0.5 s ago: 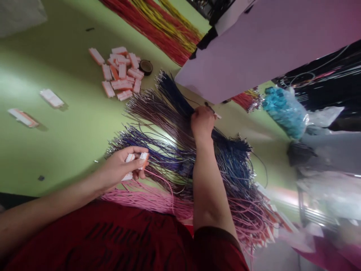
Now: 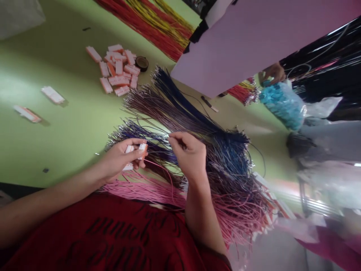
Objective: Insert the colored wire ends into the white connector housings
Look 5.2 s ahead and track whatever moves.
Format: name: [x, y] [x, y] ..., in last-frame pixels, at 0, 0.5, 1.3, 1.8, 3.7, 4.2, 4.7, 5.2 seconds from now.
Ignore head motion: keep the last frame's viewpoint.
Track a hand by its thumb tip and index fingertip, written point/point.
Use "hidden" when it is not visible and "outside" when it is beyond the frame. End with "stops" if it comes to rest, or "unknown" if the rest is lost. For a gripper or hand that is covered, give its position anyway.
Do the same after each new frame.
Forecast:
white and orange connector housing: [130, 150] [129, 151] [130, 150] [133, 150] [114, 150] [121, 152] [138, 172] [130, 164]
white and orange connector housing: [128, 166] [128, 167] [127, 166] [130, 167] [116, 162] [115, 169] [123, 185] [118, 175]
pink wire: [166, 170] [166, 173] [149, 164] [149, 165] hidden hidden hidden hidden
dark blue wire: [170, 136] [207, 118] [153, 156] [151, 155] hidden hidden hidden hidden
pink wire: hidden hidden hidden hidden hidden [170, 207] [112, 243] [144, 177]
left hand: [152, 150]/[145, 143] [153, 150]/[146, 144] [150, 151]/[146, 144] [156, 154]/[148, 146] [120, 155]/[125, 141] [126, 157]/[130, 151] [142, 177]/[140, 168] [135, 167]/[133, 155]
right hand: [176, 133]/[171, 134] [203, 114]/[200, 120] [155, 153]/[150, 159] [152, 154]/[147, 159] unknown

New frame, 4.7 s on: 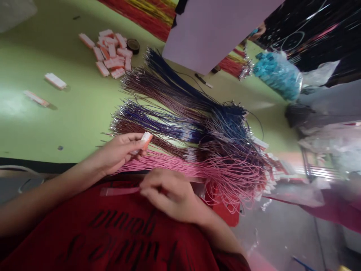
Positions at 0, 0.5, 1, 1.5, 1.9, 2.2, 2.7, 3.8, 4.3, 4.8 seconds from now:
white and orange connector housing: [146, 140] [138, 136] [140, 137] [142, 142] [141, 139] [142, 140] [142, 141] [126, 128] [144, 139] [145, 138]
white and orange connector housing: [134, 152] [129, 146] [130, 148] hidden hidden hidden hidden [109, 135] hidden hidden
pink wire: [133, 190] [152, 146] [148, 148] [146, 151] [148, 150] [148, 150] [149, 151] [153, 147] stops
left hand: [151, 142]/[148, 138] [143, 136]/[140, 129] [144, 138]/[140, 131] [152, 143]/[143, 138] [149, 140]/[140, 134] [151, 138]/[142, 136] [149, 144]/[142, 135] [136, 130]/[126, 122] [152, 139]/[143, 133] [152, 139]/[143, 133]
right hand: [150, 185]/[148, 190] [155, 147]/[150, 149] [150, 148]/[145, 153] [145, 152]/[141, 159] [148, 151]/[144, 158] [151, 149]/[145, 158] [150, 150]/[149, 159] [164, 147]/[165, 154] [157, 150]/[157, 158] [157, 150]/[155, 156]

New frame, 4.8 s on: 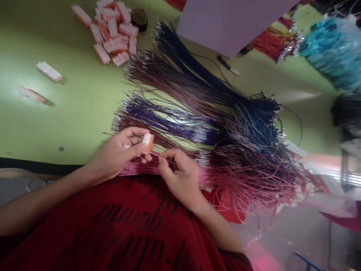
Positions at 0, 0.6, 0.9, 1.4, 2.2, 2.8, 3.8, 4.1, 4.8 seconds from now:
white and orange connector housing: [148, 143] [148, 147] [151, 151] [145, 147] [155, 157] [151, 137] [152, 139] stops
white and orange connector housing: hidden hidden [130, 153] [124, 150] [137, 157] hidden [132, 141] stops
pink wire: [158, 156] [158, 160] [156, 163] [162, 159] [165, 178] [164, 153] [162, 155] stops
brown wire: hidden hidden hidden [178, 147] [175, 182] [167, 138] [160, 141] stops
left hand: [156, 146]/[147, 135] [157, 151]/[148, 137] [160, 157]/[149, 142] [152, 152]/[144, 140] [163, 161]/[157, 153] [158, 138]/[155, 131] [159, 141]/[156, 133] [158, 143]/[156, 134] [157, 144]/[156, 135]
right hand: [162, 156]/[159, 164] [163, 161]/[161, 169] [156, 162]/[150, 169] [172, 147]/[169, 149] [176, 185]/[176, 189] [170, 138]/[166, 142] [159, 140]/[160, 147] [163, 138]/[162, 144] [157, 136]/[160, 142]

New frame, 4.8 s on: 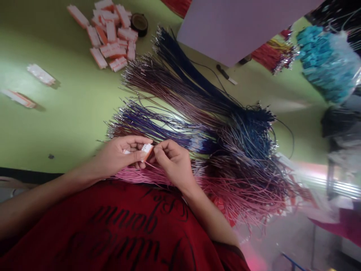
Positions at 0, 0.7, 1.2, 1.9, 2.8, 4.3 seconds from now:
white and orange connector housing: [147, 151] [147, 146] [147, 144] [147, 143] [150, 148] [147, 136]
white and orange connector housing: [126, 152] [128, 148] [128, 146] [127, 145] [130, 150] [129, 140]
pink wire: [157, 168] [162, 164] [159, 158] [159, 160] [161, 164] [160, 152]
brown wire: [155, 151] [165, 151] [158, 152] hidden hidden hidden
purple wire: hidden [181, 137] [160, 143] [159, 140] [157, 147] hidden
left hand: [152, 155]/[151, 144] [156, 149]/[151, 140] [157, 147]/[151, 137] [154, 144]/[151, 136] [159, 150]/[154, 140] [156, 137]/[151, 126]
right hand: [152, 147]/[155, 152] [186, 138]/[180, 140] [157, 146]/[154, 151] [163, 143]/[159, 150] [158, 144]/[159, 149] [158, 144]/[156, 148]

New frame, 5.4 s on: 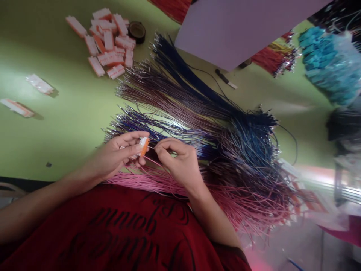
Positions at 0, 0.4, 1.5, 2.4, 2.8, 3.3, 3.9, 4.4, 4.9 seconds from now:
white and orange connector housing: [143, 145] [145, 146] [140, 138] [141, 137] [141, 137] [141, 138] [143, 140] stops
white and orange connector housing: [126, 150] [126, 151] [122, 144] [122, 143] [122, 143] [123, 144] [123, 144] [126, 146] [126, 145]
pink wire: [157, 163] [157, 163] [163, 157] [164, 156] [164, 156] [158, 155] [153, 155] hidden hidden
gray-brown wire: [154, 148] [153, 147] [166, 134] [168, 133] [168, 135] hidden hidden hidden hidden
dark blue wire: hidden hidden [195, 98] [200, 98] [213, 98] [153, 145] [156, 144] [151, 146] [155, 145]
left hand: [148, 147]/[148, 136] [152, 149]/[150, 138] [149, 139]/[145, 130] [149, 139]/[143, 130] [149, 138]/[143, 130] [149, 140]/[144, 129] [150, 142]/[148, 130] [152, 142]/[149, 132] [152, 143]/[150, 132]
right hand: [160, 148]/[157, 158] [157, 148]/[154, 155] [199, 101]/[193, 98] [199, 102]/[193, 100] [211, 102]/[207, 99] [160, 140]/[154, 143] [159, 144]/[154, 148] [154, 143]/[149, 149] [159, 145]/[152, 150]

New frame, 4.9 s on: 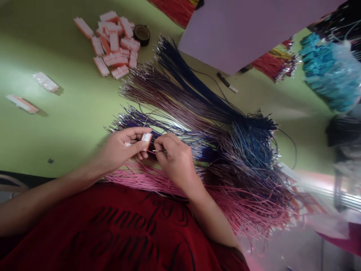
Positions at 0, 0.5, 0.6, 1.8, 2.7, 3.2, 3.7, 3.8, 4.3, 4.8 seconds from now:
white and orange connector housing: [146, 140] [148, 141] [144, 136] [148, 139] [150, 141] [218, 166] hidden hidden hidden hidden
white and orange connector housing: [128, 144] [130, 144] [126, 141] [129, 143] [132, 145] [129, 145] [125, 143] [124, 143] [119, 141] [139, 159]
pink wire: hidden hidden hidden hidden hidden hidden hidden hidden [176, 185] [111, 266]
left hand: [154, 143]/[151, 133] [155, 143]/[151, 132] [154, 140]/[149, 129] [158, 143]/[153, 130] [158, 145]/[153, 133] [153, 139]/[152, 125] [136, 126]/[143, 105] [130, 120]/[131, 98] [122, 148]/[122, 129] [140, 165]/[147, 147]
right hand: [160, 145]/[153, 150] [156, 144]/[148, 147] [158, 146]/[151, 143] [162, 144]/[157, 150] [157, 143]/[154, 151] [180, 154]/[173, 143] unknown

